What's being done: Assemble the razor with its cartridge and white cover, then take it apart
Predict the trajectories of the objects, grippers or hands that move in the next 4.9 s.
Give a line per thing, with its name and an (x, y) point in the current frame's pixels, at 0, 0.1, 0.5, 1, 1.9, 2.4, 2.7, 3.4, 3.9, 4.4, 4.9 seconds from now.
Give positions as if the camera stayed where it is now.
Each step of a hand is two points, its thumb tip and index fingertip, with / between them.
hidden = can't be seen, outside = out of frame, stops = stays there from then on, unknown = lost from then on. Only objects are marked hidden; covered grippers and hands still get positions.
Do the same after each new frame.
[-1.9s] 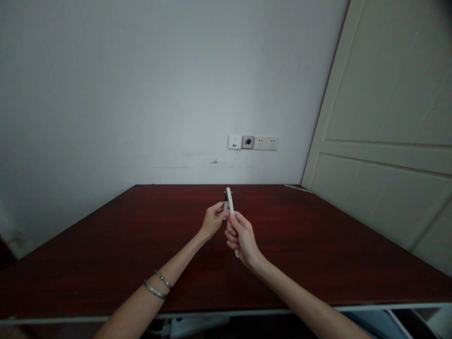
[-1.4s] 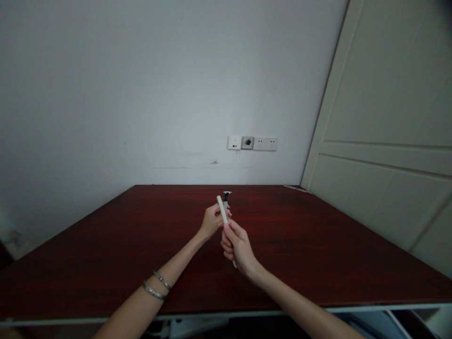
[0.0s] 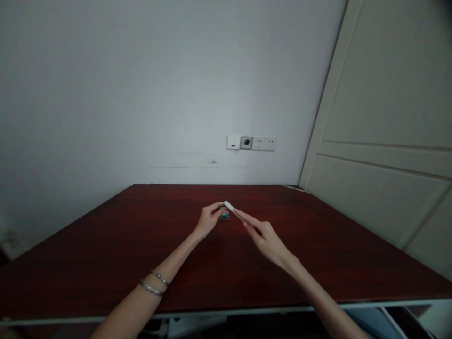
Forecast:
grey and black razor handle: (222, 205) (222, 205) (224, 205) (221, 206) (224, 205) (223, 206) (222, 205) (220, 204) (229, 215) (228, 212) (227, 211)
white toothbrush: (241, 218) (240, 219) (248, 212) (240, 217) (245, 212) (242, 214) (244, 212) (247, 208) (237, 210) (242, 209) (243, 206)
left hand: (226, 210)/(228, 207) (226, 210)/(228, 208) (226, 210)/(228, 208) (227, 211)/(229, 209) (226, 211)/(229, 209) (226, 211)/(229, 209) (225, 210)/(228, 209) (226, 208)/(224, 209) (234, 215)/(235, 217) stops
right hand: (246, 223)/(236, 209) (245, 225)/(236, 211) (246, 221)/(238, 206) (242, 224)/(234, 209) (243, 222)/(235, 207) (243, 222)/(234, 207) (246, 219)/(237, 204) (246, 214)/(241, 202) (238, 213)/(234, 200) (243, 211)/(239, 198) (243, 210)/(237, 198)

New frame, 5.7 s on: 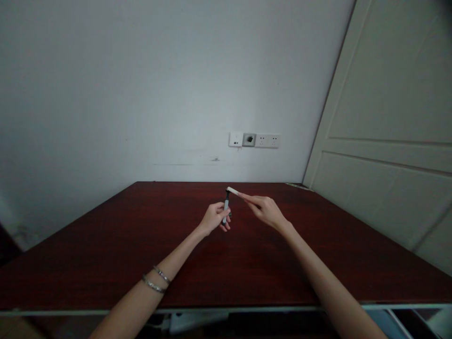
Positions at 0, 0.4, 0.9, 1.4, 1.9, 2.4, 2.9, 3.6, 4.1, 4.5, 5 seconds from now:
grey and black razor handle: (226, 206) (222, 202) (220, 202) (220, 201) (226, 201) (228, 206) (216, 196) (218, 198) (221, 201) (222, 205) (223, 204)
white toothbrush: (245, 197) (249, 198) (241, 201) (249, 203) (242, 224) (241, 213) (248, 205) (235, 227) stops
left hand: (233, 210)/(230, 212) (226, 208)/(225, 208) (223, 208)/(222, 205) (224, 205)/(225, 202) (231, 208)/(231, 205) (231, 209)/(232, 207) (222, 200)/(220, 198) (224, 202)/(222, 200) (226, 206)/(224, 204) (227, 210)/(226, 207) (228, 209)/(227, 207)
right hand: (249, 204)/(239, 194) (251, 204)/(242, 193) (245, 205)/(237, 194) (247, 204)/(244, 209) (239, 213)/(239, 221) (237, 210)/(237, 218) (247, 206)/(241, 205) (236, 229)/(231, 226) (236, 225)/(232, 222) (234, 209)/(231, 210) (229, 212)/(226, 213)

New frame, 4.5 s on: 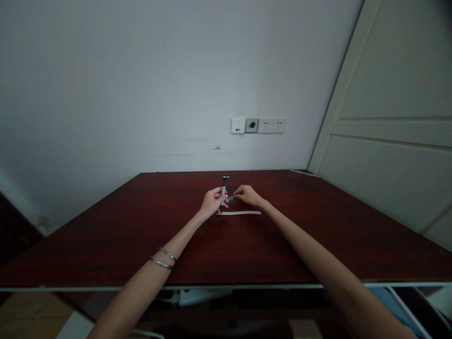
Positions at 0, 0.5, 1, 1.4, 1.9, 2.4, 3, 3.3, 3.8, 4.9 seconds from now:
grey and black razor handle: (223, 191) (224, 191) (223, 190) (220, 188) (220, 187) (217, 185) (213, 181) (215, 185) (221, 189) (221, 192)
green and black razor cartridge: hidden hidden hidden hidden (230, 193) (228, 190) (227, 184) (229, 174) (225, 176) (222, 179)
left hand: (228, 196)/(227, 193) (229, 195)/(228, 193) (228, 194)/(227, 192) (226, 193)/(224, 191) (225, 193)/(224, 190) (224, 190)/(222, 188) (221, 185)/(219, 183) (225, 188)/(218, 187) (228, 197)/(222, 193) (229, 199)/(226, 192)
right hand: (235, 195)/(232, 196) (230, 199)/(228, 200) (232, 199)/(230, 199) (232, 197)/(231, 198) (231, 193)/(231, 194) (231, 191)/(229, 190) (231, 188)/(227, 185) (233, 175)/(230, 177) (230, 175)/(226, 178) (227, 177)/(224, 181)

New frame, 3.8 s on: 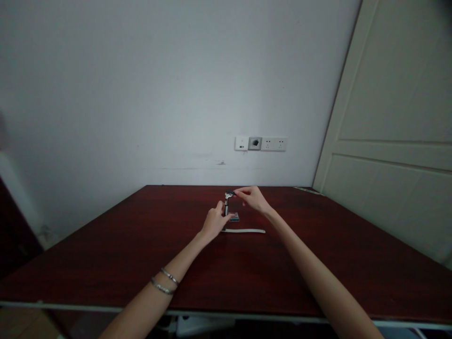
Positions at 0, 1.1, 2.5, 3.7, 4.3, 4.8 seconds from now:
green and black razor cartridge: (231, 193) (228, 197) (229, 196) (230, 195) (217, 188) (217, 186)
left hand: (233, 215)/(227, 210) (234, 216)/(231, 209) (235, 215)/(233, 214) (235, 212)/(229, 212) (226, 200)/(226, 198) (228, 198)/(228, 200)
right hand: (235, 192)/(232, 195) (233, 195)/(229, 198) (233, 196)/(230, 199) (234, 196)/(230, 198) (236, 197)/(235, 202) (223, 213)/(224, 211)

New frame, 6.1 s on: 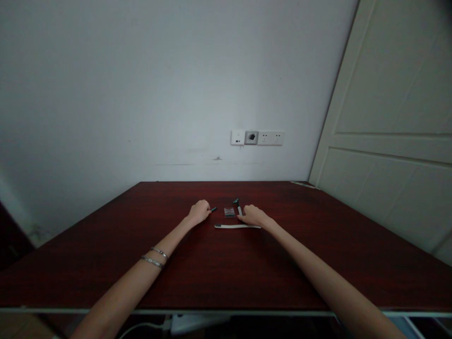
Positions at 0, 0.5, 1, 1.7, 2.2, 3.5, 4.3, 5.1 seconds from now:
grey and black razor handle: (239, 210) (240, 214) (240, 214) (240, 214) (240, 214) (240, 214) (252, 198) (300, 206)
clear cartridge tray: (229, 213) (229, 213) (229, 213) (229, 212) (230, 213) (229, 212) (234, 202) (284, 204)
green and black razor cartridge: (236, 201) (235, 201) hidden hidden hidden (235, 202) (247, 191) (294, 199)
dark razor cartridge: (213, 209) (214, 209) (222, 207) (227, 208) hidden hidden hidden hidden
left hand: (210, 212)/(210, 213) (211, 210)/(211, 212) (221, 209)/(221, 211) (225, 210)/(225, 209) (224, 218)/(227, 206) (226, 218)/(229, 207) (231, 207)/(231, 196) (284, 210)/(282, 198)
right hand: (238, 217)/(244, 217) (233, 208)/(239, 210) (228, 204)/(228, 207) (230, 206)/(228, 209) (232, 209)/(230, 210) (238, 205)/(237, 205) (253, 203)/(253, 203) (301, 209)/(300, 211)

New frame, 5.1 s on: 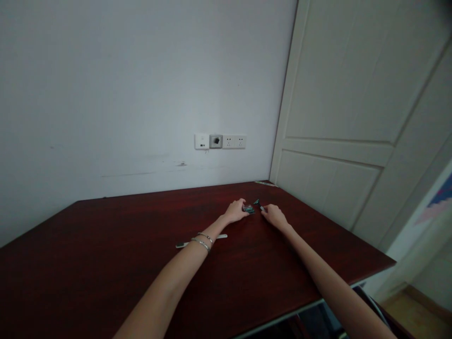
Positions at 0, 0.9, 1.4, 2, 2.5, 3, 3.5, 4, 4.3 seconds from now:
white toothbrush: (203, 240) (203, 240) (206, 240) (224, 220) (243, 218) stops
left hand: (249, 215)/(246, 202) (243, 213)/(239, 199) (184, 209)/(183, 205) (183, 211)/(183, 209) (182, 211)/(182, 209) (181, 212)/(181, 209) (179, 216)/(180, 211) (175, 223)/(175, 216) (172, 224)/(172, 217)
right hand: (263, 212)/(262, 213) (256, 209)/(253, 206) (212, 241)/(209, 239) (229, 226)/(229, 227) (245, 220)/(246, 220) (243, 218)/(247, 220) (209, 215)/(212, 215) (197, 221)/(200, 218) (198, 221)/(200, 218)

